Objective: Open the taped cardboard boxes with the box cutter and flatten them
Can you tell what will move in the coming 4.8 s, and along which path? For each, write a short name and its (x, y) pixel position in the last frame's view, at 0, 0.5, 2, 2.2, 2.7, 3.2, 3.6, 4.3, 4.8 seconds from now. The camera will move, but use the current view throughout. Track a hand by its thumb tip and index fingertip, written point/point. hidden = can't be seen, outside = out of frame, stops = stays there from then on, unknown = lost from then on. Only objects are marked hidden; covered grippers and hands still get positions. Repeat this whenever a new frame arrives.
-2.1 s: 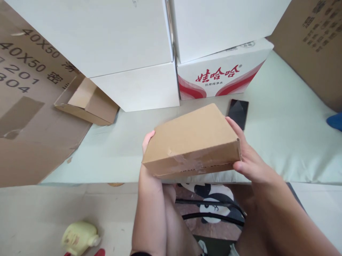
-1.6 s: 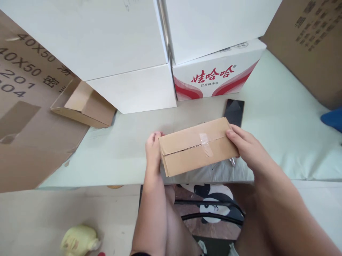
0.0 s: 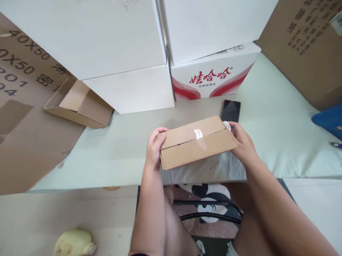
white box cutter: (227, 126) (231, 125) (255, 137) (256, 136) (257, 136) (259, 136) (259, 137) (265, 129) (265, 133)
right hand: (224, 130)/(222, 126) (227, 128)/(226, 125) (247, 129)/(238, 118) (245, 127)/(240, 118) (243, 125)/(243, 118) (250, 125)/(242, 118) (246, 125)/(240, 119) (247, 125)/(242, 120) (243, 126)/(240, 123)

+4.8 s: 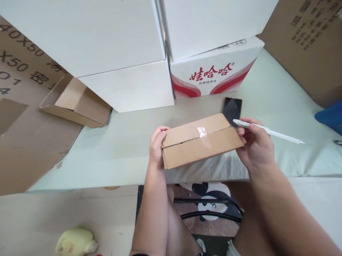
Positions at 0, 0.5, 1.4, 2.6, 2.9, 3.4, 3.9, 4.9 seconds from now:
white box cutter: (268, 132) (277, 131) (278, 131) (312, 119) (242, 118) hidden hidden hidden
right hand: (246, 124)/(242, 121) (254, 123)/(248, 122) (256, 123)/(246, 125) (263, 126)/(270, 123) (239, 125)/(234, 124) (227, 132)/(230, 125) (232, 136)/(222, 134) (227, 138)/(220, 131)

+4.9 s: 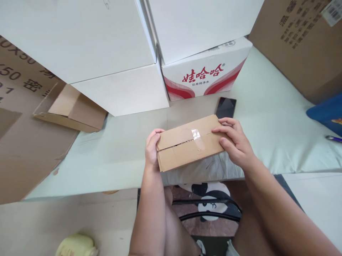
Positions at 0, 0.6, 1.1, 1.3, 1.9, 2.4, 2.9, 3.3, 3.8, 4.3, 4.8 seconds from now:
left hand: (160, 132)/(163, 134) (159, 133)/(160, 134) (153, 132)/(151, 143) (152, 132)/(152, 142) (151, 133)/(150, 142) (151, 132)/(150, 142) (152, 132)/(151, 141) (152, 132)/(151, 141) (142, 139)/(157, 142) (148, 140)/(154, 141) (160, 147)/(158, 139)
right hand: (219, 138)/(212, 132) (218, 136)/(221, 129) (220, 135)/(222, 128) (220, 134)/(221, 128) (220, 135)/(222, 129) (220, 134)/(223, 130) (220, 135)/(222, 130) (220, 135)/(223, 130) (222, 134)/(223, 130) (226, 140)/(218, 140) (237, 134)/(225, 150)

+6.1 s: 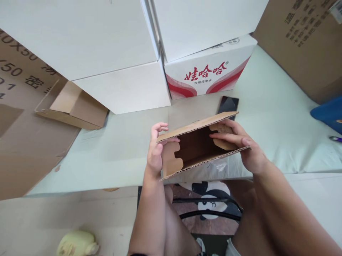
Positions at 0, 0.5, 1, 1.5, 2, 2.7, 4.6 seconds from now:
small taped brown cardboard box: (198, 146) (197, 146) (197, 146) (198, 146) (201, 149) (205, 153) (205, 150)
left hand: (160, 142)/(176, 142) (160, 143)/(177, 143) (160, 144)/(177, 144) (162, 142)/(176, 143) (170, 157)/(182, 149) (157, 156)/(172, 152) (163, 140)/(175, 146)
right hand: (242, 138)/(213, 137) (241, 136)/(214, 140) (241, 134)/(215, 140) (241, 134)/(217, 142) (243, 133)/(220, 139) (253, 142)/(242, 143) unknown

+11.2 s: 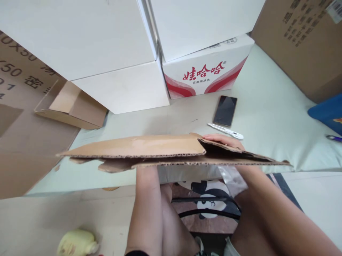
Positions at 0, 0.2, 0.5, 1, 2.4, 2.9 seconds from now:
small taped brown cardboard box: (179, 152) (185, 132) (190, 119) (219, 99) outside (296, 67)
right hand: (210, 148)/(202, 141) (208, 146)/(207, 141) (212, 141)/(213, 136) (227, 130)/(230, 123) (329, 102)/(335, 88) (282, 107)/(274, 105)

